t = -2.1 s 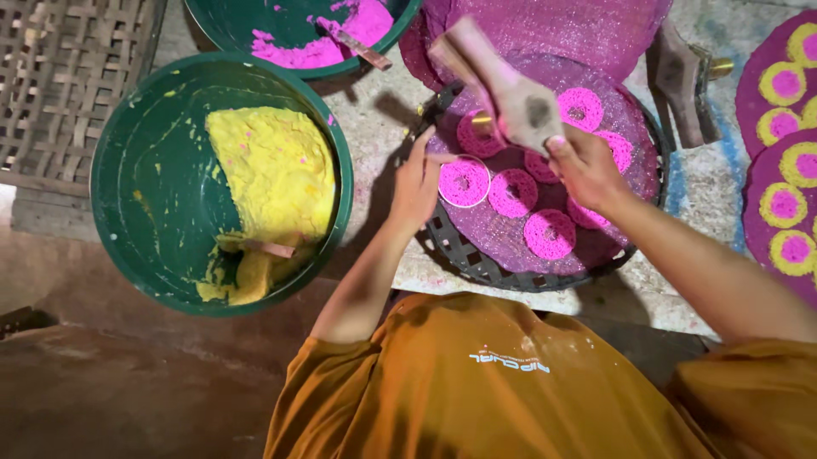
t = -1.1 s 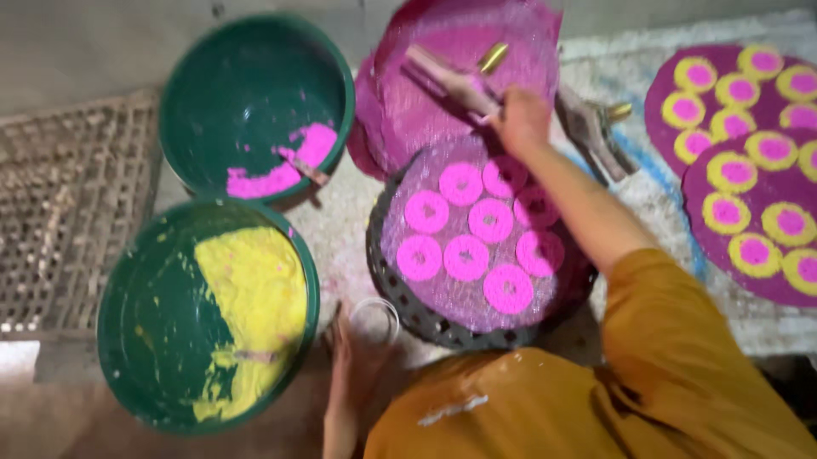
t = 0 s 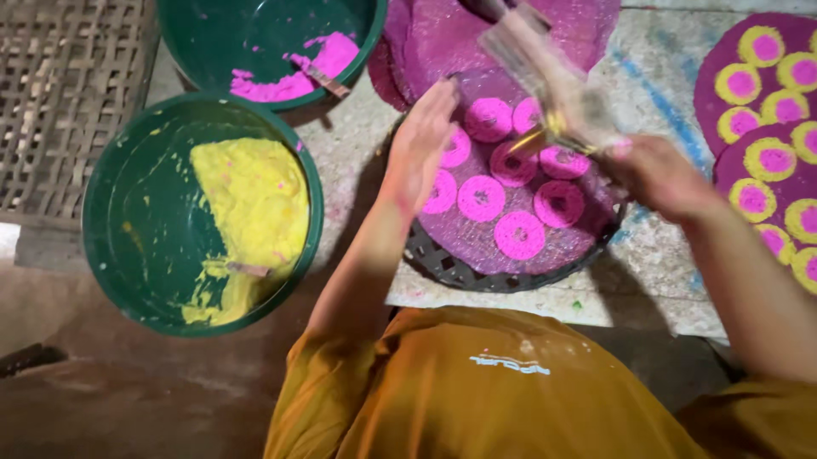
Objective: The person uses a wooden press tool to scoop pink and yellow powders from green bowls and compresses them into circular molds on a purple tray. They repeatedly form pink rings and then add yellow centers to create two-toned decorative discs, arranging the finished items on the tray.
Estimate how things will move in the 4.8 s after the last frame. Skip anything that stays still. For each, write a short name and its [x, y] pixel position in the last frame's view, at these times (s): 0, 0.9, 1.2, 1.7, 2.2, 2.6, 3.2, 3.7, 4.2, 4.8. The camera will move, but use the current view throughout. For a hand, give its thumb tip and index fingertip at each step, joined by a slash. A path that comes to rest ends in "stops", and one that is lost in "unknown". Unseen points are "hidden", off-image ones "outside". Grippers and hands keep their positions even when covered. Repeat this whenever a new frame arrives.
wooden press with yellow dough: [564, 99] [448, 146] [386, 159] [340, 416] [131, 397] [80, 282] [45, 310] [46, 297] [68, 299] [37, 288]
wooden spatula with yellow dough: [246, 269] [246, 269] [246, 269] [246, 269] [246, 269] [246, 269] [240, 249] [285, 285] [203, 219] [135, 235]
left hand: [438, 126]/[438, 88] [385, 92]/[394, 115] [389, 209]/[381, 144] [344, 368]/[346, 363] [155, 374]/[174, 352] [156, 280]/[171, 256] [112, 274]/[66, 267] [111, 270]/[71, 257] [170, 266]/[114, 234] [131, 254]/[94, 229]
right hand: [615, 150]/[611, 178] [495, 158]/[505, 166] [474, 187]/[468, 175] [356, 412]/[366, 365] [307, 344]/[307, 310] [83, 172]/outside [247, 243]/[252, 237] [313, 280]/[275, 281] [244, 199]/[219, 201] [225, 225]/[192, 210]

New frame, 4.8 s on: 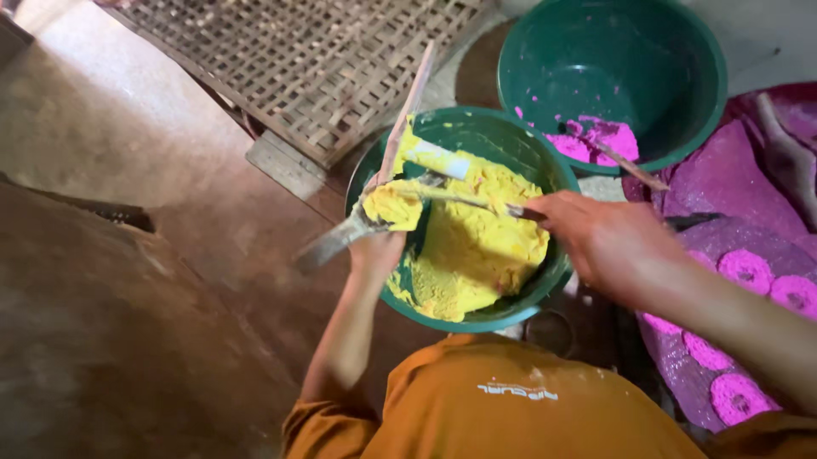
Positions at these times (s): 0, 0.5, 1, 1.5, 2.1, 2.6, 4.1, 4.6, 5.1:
wooden press with yellow dough: [389, 198] [414, 181] [445, 200] [412, 213] [386, 199] [415, 181] outside outside outside
wooden spatula with yellow dough: [475, 201] [480, 189] [498, 204] [474, 221] [429, 174] [477, 199] [538, 295] stops
left hand: [422, 207]/[407, 172] [432, 194]/[420, 166] [445, 212]/[421, 160] [428, 220]/[422, 184] [401, 203]/[387, 170] [431, 197]/[416, 163] outside outside [765, 264]/[787, 265]
right hand: [556, 238]/[528, 209] [511, 225]/[497, 202] [514, 207]/[509, 206] [561, 241]/[542, 229] [517, 215]/[484, 177] [495, 218]/[485, 195] outside outside outside

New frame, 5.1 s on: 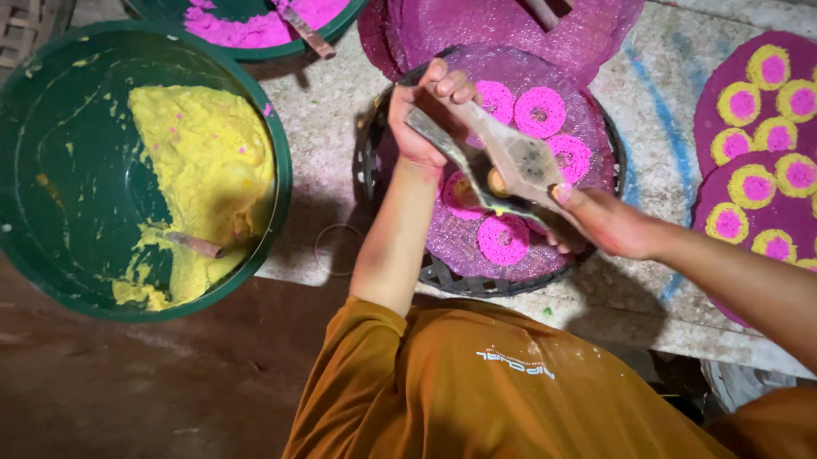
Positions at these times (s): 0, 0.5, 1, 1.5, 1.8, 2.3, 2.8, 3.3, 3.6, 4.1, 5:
wooden press with yellow dough: [511, 163] [553, 194] [643, 179] [483, 204] [456, 175] [452, 193] [505, 201] [543, 206] [581, 197] [558, 181] [552, 151]
purple mesh sheet with pink discs: [504, 166] [482, 166] [491, 168] [485, 173] stops
round black perforated tray: [492, 176] [475, 173] [478, 173] [468, 170] stops
left hand: [412, 88]/[429, 80] [381, 176]/[361, 139] [377, 172]/[374, 140] [348, 134]/[404, 96] [335, 121]/[357, 119] [337, 130]/[362, 130] [411, 129]/[431, 136] [449, 123]/[469, 126] [505, 108]/[521, 118] [487, 89]/[504, 98] [460, 44]/[495, 53]
right hand: [564, 189]/[550, 231] [632, 233]/[570, 236] [714, 262]/[603, 235] [549, 212]/[518, 249] [510, 199]/[511, 214] [502, 213]/[498, 229] [560, 230]/[548, 252] [602, 230]/[567, 247] [633, 228]/[625, 260] [604, 211]/[594, 245] [601, 177]/[579, 218]

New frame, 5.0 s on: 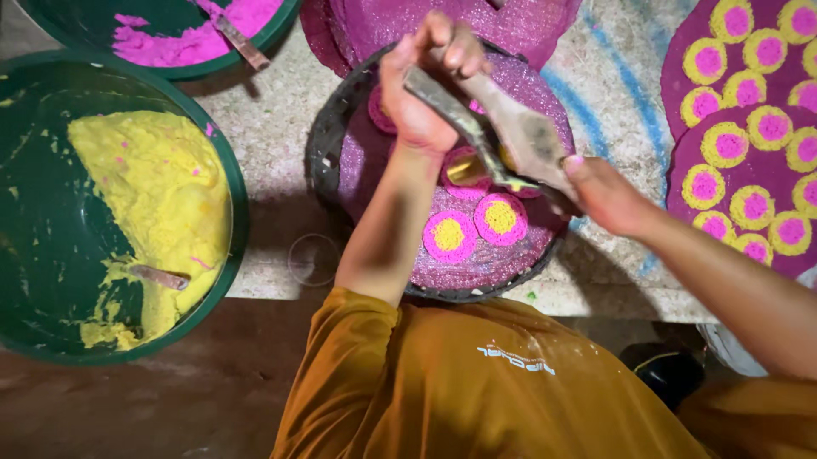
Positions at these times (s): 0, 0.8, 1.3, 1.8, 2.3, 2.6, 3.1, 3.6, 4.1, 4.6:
wooden press with yellow dough: [513, 140] [543, 126] [503, 93] [468, 62] [451, 62] [432, 86] [592, 77] [572, 87] stops
purple mesh sheet with pink discs: [457, 172] [457, 172] [457, 172] [457, 172] [457, 172] [457, 172] [457, 172] [457, 172] [464, 182] [508, 189]
round black perforated tray: [440, 172] [440, 172] [440, 172] [440, 172] [440, 172] [440, 172] [454, 190] [448, 188] [446, 186] [461, 196]
left hand: [399, 45]/[436, 50] [453, 37]/[474, 57] [406, 5]/[431, 25] outside outside/[365, 6] outside [355, 192]/[336, 172] [351, 193]/[343, 162] [350, 197]/[350, 171] [376, 183]/[380, 145]
right hand: [567, 158]/[554, 201] [589, 151]/[591, 183] [548, 118]/[553, 140] [520, 89]/[524, 126] [496, 83]/[503, 97] [493, 116]/[479, 124] [586, 118]/[618, 119] [558, 130]/[586, 125] [536, 116]/[544, 107] [578, 109]/[580, 107]

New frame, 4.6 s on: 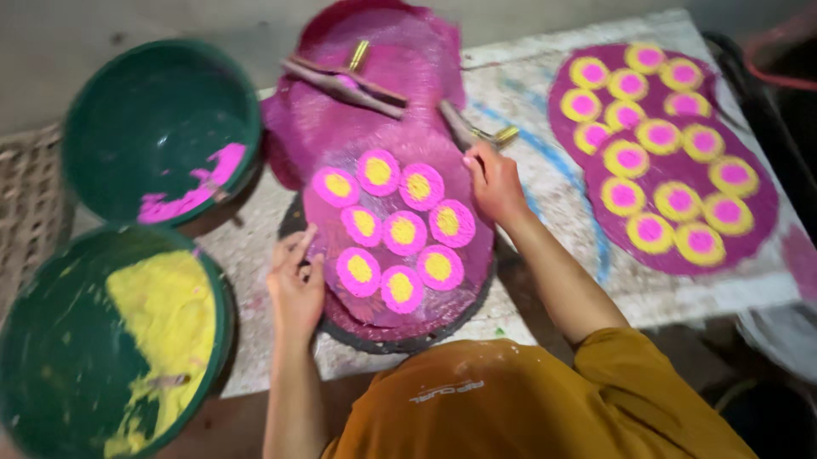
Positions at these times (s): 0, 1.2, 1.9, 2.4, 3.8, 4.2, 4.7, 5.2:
wooden press with yellow dough: [468, 133] [468, 133] [468, 133] [457, 134] [382, 264] outside outside outside
white ring mold: hidden hidden [303, 349] [358, 269] stops
purple mesh sheet with pink discs: [400, 229] [629, 238] [581, 238] [581, 238] [581, 238] [581, 238] hidden hidden
left hand: [319, 254]/[314, 225] [312, 258]/[304, 239] [280, 347]/[275, 352] [328, 254]/[304, 245] [343, 335]/[312, 311] outside/[291, 453] outside outside
right hand: [467, 159]/[470, 158] [568, 183]/[576, 170] [372, 123]/[370, 81] [459, 151]/[468, 123] [438, 280]/[426, 266] outside/[257, 435] outside [17, 388]/outside

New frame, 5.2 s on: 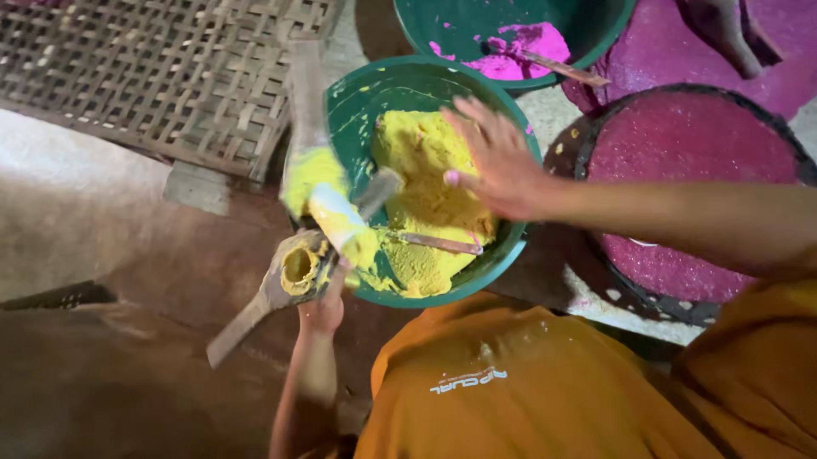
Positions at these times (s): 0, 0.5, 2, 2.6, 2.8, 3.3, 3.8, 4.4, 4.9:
wooden press with yellow dough: [306, 249] [330, 257] [324, 236] [325, 234] [324, 233] [326, 232] [327, 227] [301, 193] [353, 217]
wooden spatula with yellow dough: [437, 242] [437, 242] [422, 250] [451, 257] [412, 249] [401, 219] [411, 232] [401, 229] [452, 205]
left hand: [347, 262]/[329, 240] [359, 262]/[336, 240] [346, 242]/[329, 228] [349, 243]/[328, 228] [348, 242]/[326, 224] [352, 242]/[338, 226] [350, 238]/[325, 221] [330, 207]/[293, 188] [372, 214]/[339, 186]
right hand: [446, 175]/[449, 106] [411, 198]/[433, 147] [461, 254]/[414, 249] [479, 266]/[443, 268] [435, 251]/[410, 244] [424, 241]/[417, 234] [422, 232]/[425, 233] [423, 247]/[424, 243] [493, 207]/[467, 202]

